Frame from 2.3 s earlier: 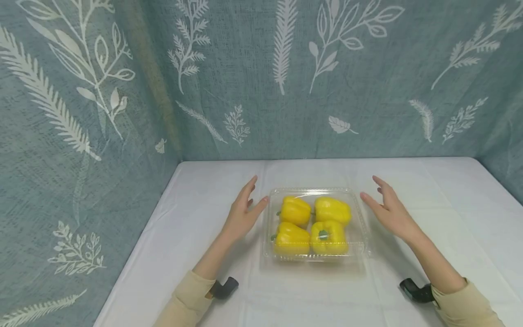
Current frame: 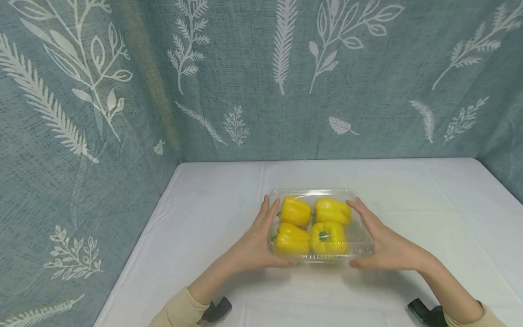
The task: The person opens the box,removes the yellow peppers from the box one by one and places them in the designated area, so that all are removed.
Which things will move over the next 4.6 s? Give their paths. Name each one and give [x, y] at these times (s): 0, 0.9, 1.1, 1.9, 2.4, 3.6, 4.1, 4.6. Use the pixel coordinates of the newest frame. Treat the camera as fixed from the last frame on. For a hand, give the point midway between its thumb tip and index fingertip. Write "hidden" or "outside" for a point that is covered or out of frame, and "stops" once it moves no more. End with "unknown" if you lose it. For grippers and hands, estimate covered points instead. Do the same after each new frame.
left hand: [276, 226] [279, 221] [279, 220] [271, 215] [269, 218] [264, 218] stops

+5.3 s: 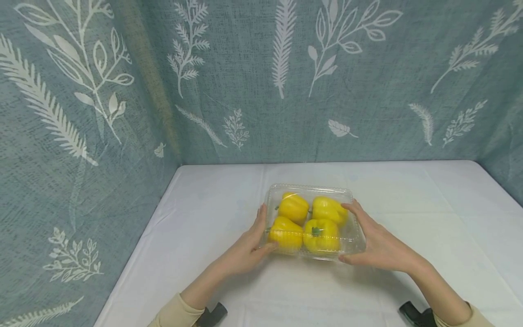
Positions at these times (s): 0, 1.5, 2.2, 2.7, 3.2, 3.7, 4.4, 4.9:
right hand: [326, 227] [326, 227] [326, 227] [327, 227] [327, 225] [329, 210] [336, 176] [335, 164]

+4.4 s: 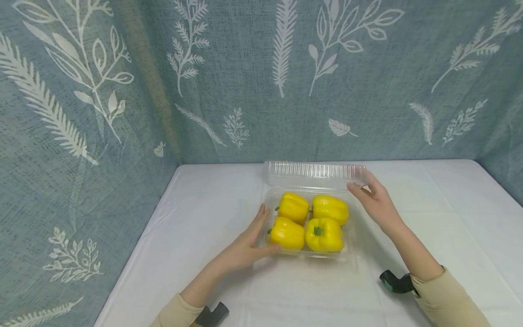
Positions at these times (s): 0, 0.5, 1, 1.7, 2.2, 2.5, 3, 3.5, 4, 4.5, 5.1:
left hand: [264, 223] [265, 226] [267, 227] [267, 229] [267, 228] [269, 224] [275, 223] stops
right hand: [336, 176] [335, 163] [332, 172] [332, 182] [331, 189] [324, 210] [316, 232] [315, 235] [315, 235] [316, 232] [320, 228]

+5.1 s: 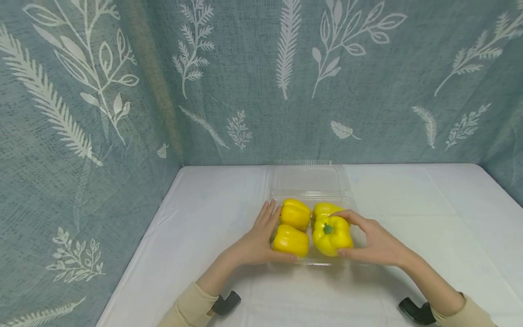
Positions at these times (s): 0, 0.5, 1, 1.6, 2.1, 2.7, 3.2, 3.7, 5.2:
yellow bell pepper: [333, 236] [337, 226] [349, 210] [365, 196] [374, 190] [377, 188] [375, 189] [372, 188] [371, 186]
right hand: [322, 231] [327, 220] [338, 205] [354, 190] [364, 183] [367, 180] stops

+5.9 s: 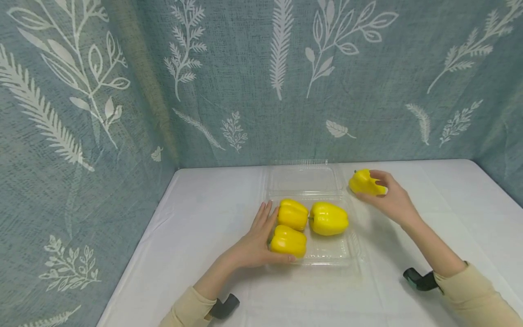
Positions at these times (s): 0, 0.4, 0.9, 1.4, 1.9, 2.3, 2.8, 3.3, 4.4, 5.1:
yellow bell pepper: [329, 219] [329, 219] [329, 219] [329, 219] [329, 219] [328, 219] [328, 218] [328, 218] [335, 211] [353, 201]
right hand: [350, 182] [339, 189] [325, 200] [317, 208] [312, 213] [311, 215] [311, 215] [311, 216] [321, 208] [338, 199]

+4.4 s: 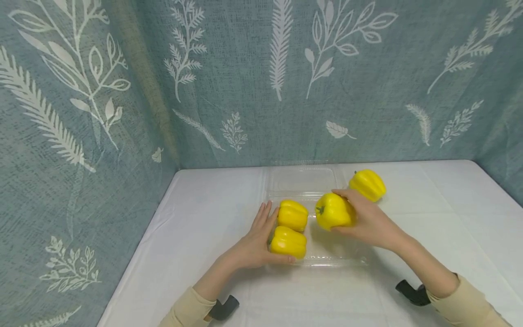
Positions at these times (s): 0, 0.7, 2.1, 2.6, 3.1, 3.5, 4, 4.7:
yellow bell pepper: [335, 212] [353, 202] [391, 194] [401, 192] [406, 190] [406, 188] [403, 188] [401, 187]
right hand: [321, 209] [338, 200] [378, 187] [391, 182] [397, 181] [396, 179] [391, 180] [386, 180]

